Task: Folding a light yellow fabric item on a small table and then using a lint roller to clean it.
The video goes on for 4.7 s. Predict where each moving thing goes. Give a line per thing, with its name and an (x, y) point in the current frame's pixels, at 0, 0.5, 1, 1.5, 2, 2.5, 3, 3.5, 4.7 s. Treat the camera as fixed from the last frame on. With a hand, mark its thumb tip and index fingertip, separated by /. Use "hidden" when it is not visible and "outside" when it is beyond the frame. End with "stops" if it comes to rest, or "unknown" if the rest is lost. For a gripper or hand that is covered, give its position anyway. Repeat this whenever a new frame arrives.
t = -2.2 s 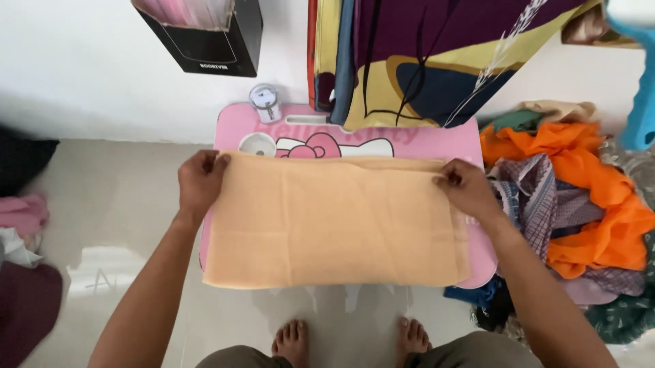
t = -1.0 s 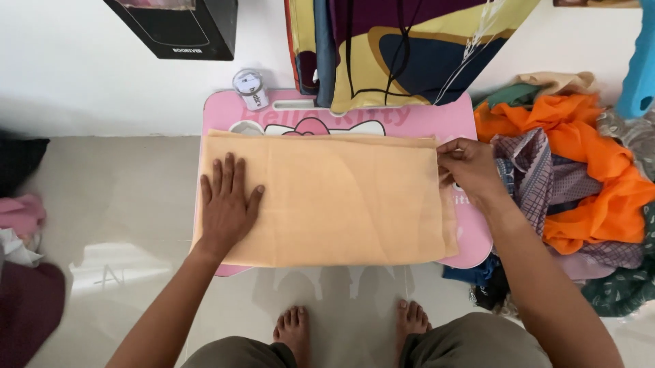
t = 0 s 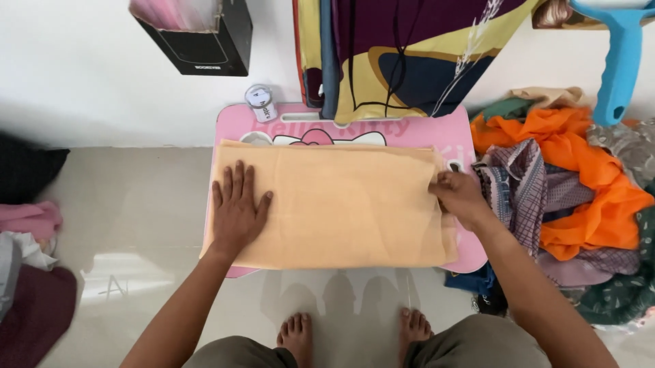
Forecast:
right hand: (428, 182)/(431, 187) (432, 192)/(433, 201) (439, 197)/(439, 198) (430, 219)/(432, 219) (427, 233)/(433, 232) (451, 232)/(448, 218) (454, 227)/(451, 224) (448, 228)/(446, 231) (454, 249)/(453, 240)

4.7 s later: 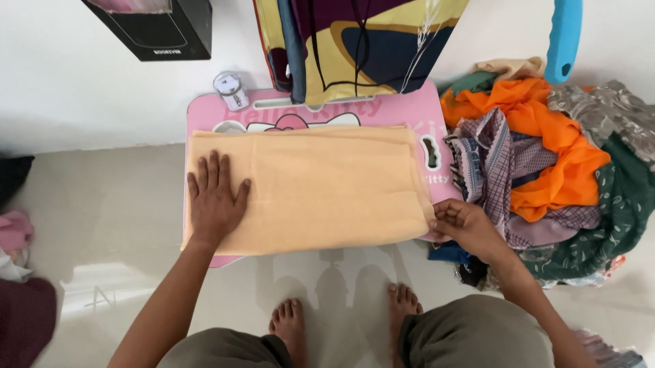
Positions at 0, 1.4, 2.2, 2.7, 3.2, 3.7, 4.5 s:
light yellow fabric: (306, 189) (309, 187) (314, 185) (312, 189) (306, 183) (309, 176) (314, 169)
left hand: (248, 179)/(226, 156) (248, 179)/(225, 155) (222, 155)/(212, 127) (205, 147)/(201, 135) (203, 140)/(191, 119) (253, 176)/(230, 152) (237, 219)/(212, 189)
right hand: (432, 222)/(430, 214) (397, 173)/(403, 156) (393, 169)/(395, 151) (400, 160)/(398, 141) (400, 146)/(403, 119) (373, 163)/(385, 129) (412, 202)/(423, 165)

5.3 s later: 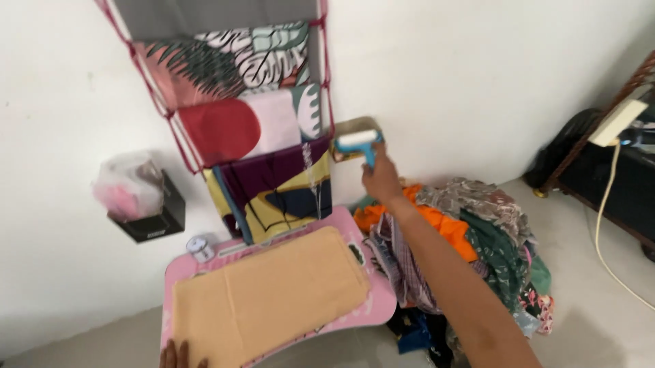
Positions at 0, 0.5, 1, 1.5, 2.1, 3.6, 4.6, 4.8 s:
blue lint roller: (364, 149) (353, 262) (321, 229) (297, 267) (261, 302) (200, 303) (288, 294) (359, 280)
left hand: (206, 338)/(180, 317) (218, 357)/(204, 324) (214, 354)/(197, 330) (217, 354)/(201, 332) (217, 353)/(200, 332) (192, 364)/(176, 355) outside (186, 364)/(175, 363)
right hand: (366, 168)/(371, 143) (362, 289)/(361, 267) (330, 241)/(328, 226) (301, 280)/(301, 266) (263, 320)/(264, 303) (202, 321)/(204, 305) (305, 295)/(296, 281) (373, 285)/(368, 272)

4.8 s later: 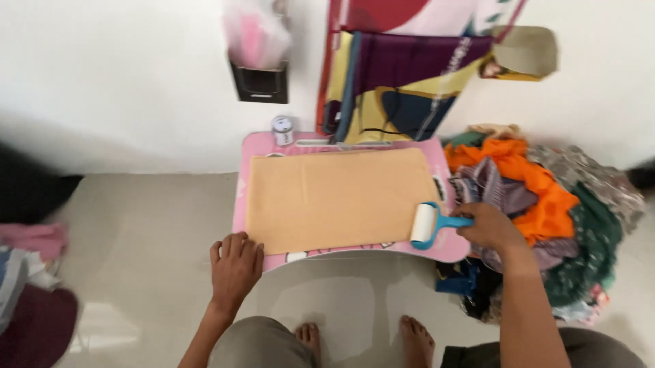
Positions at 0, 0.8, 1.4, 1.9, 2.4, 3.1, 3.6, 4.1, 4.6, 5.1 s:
blue lint roller: (437, 223) (423, 162) (383, 157) (337, 195) (309, 211) (277, 198) (289, 220) (335, 213) (465, 213) (427, 164)
left hand: (263, 246)/(254, 242) (300, 254)/(277, 221) (299, 253)/(274, 221) (299, 251)/(274, 221) (300, 250)/(261, 217) (262, 248)/(227, 233) (253, 251)/(228, 240) (270, 257)/(266, 240) (287, 245)/(276, 224) (296, 249)/(279, 224)
right hand: (458, 232)/(453, 218) (429, 175)/(434, 161) (388, 175)/(393, 160) (343, 212)/(345, 195) (317, 231)/(320, 214) (281, 218)/(284, 204) (308, 223)/(302, 209) (359, 215)/(350, 200) (491, 232)/(486, 212) (433, 180)/(443, 170)

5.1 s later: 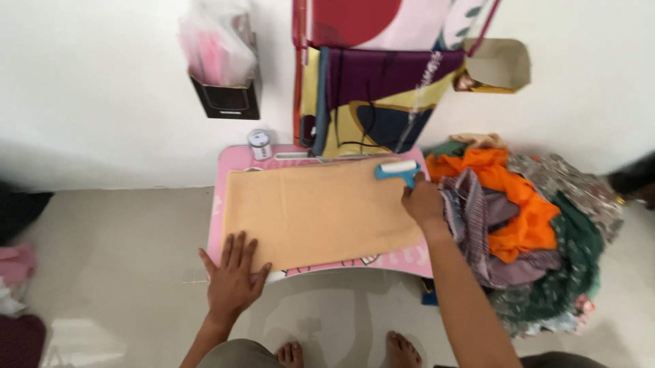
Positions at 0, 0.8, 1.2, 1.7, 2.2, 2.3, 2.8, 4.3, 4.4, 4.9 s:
blue lint roller: (402, 174) (357, 175) (333, 230) (308, 197) (273, 181) (274, 184) (237, 190) (456, 199) (491, 167) (517, 70)
left hand: (269, 266)/(251, 241) (268, 264)/(251, 241) (270, 263)/(254, 238) (271, 263)/(252, 239) (275, 265)/(244, 237) (273, 264)/(235, 234) (245, 258)/(211, 236) (260, 255)/(245, 235) (261, 253)/(246, 233) (251, 260)/(235, 241)
right hand: (408, 190)/(418, 180) (360, 192)/(370, 184) (339, 252)/(349, 243) (310, 219)/(315, 200) (277, 203)/(279, 188) (275, 205)/(278, 190) (241, 209)/(244, 195) (478, 221)/(480, 203) (503, 200)/(513, 180) (519, 97)/(534, 82)

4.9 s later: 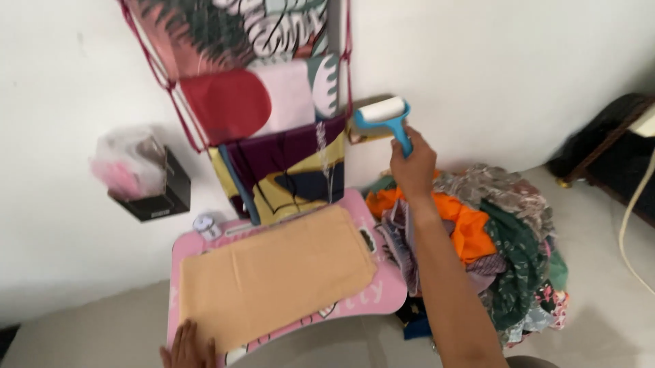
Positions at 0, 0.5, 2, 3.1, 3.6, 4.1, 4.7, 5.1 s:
light yellow fabric: (274, 278) (274, 278) (277, 289) (303, 264) (304, 274) (311, 268) stops
blue lint roller: (391, 122) (388, 137) stops
left hand: (213, 340)/(194, 324) (214, 342)/(191, 317) outside (286, 334)/(289, 327) (293, 342)/(291, 318) (330, 333)/(313, 313) (333, 330)/(315, 314) (332, 329)/(313, 309)
right hand: (400, 143)/(409, 128) (390, 168)/(406, 151) outside/(191, 350) (334, 273)/(327, 268) (317, 276)/(317, 255) (344, 280)/(340, 256) (329, 252)/(324, 234) (342, 253)/(339, 229)

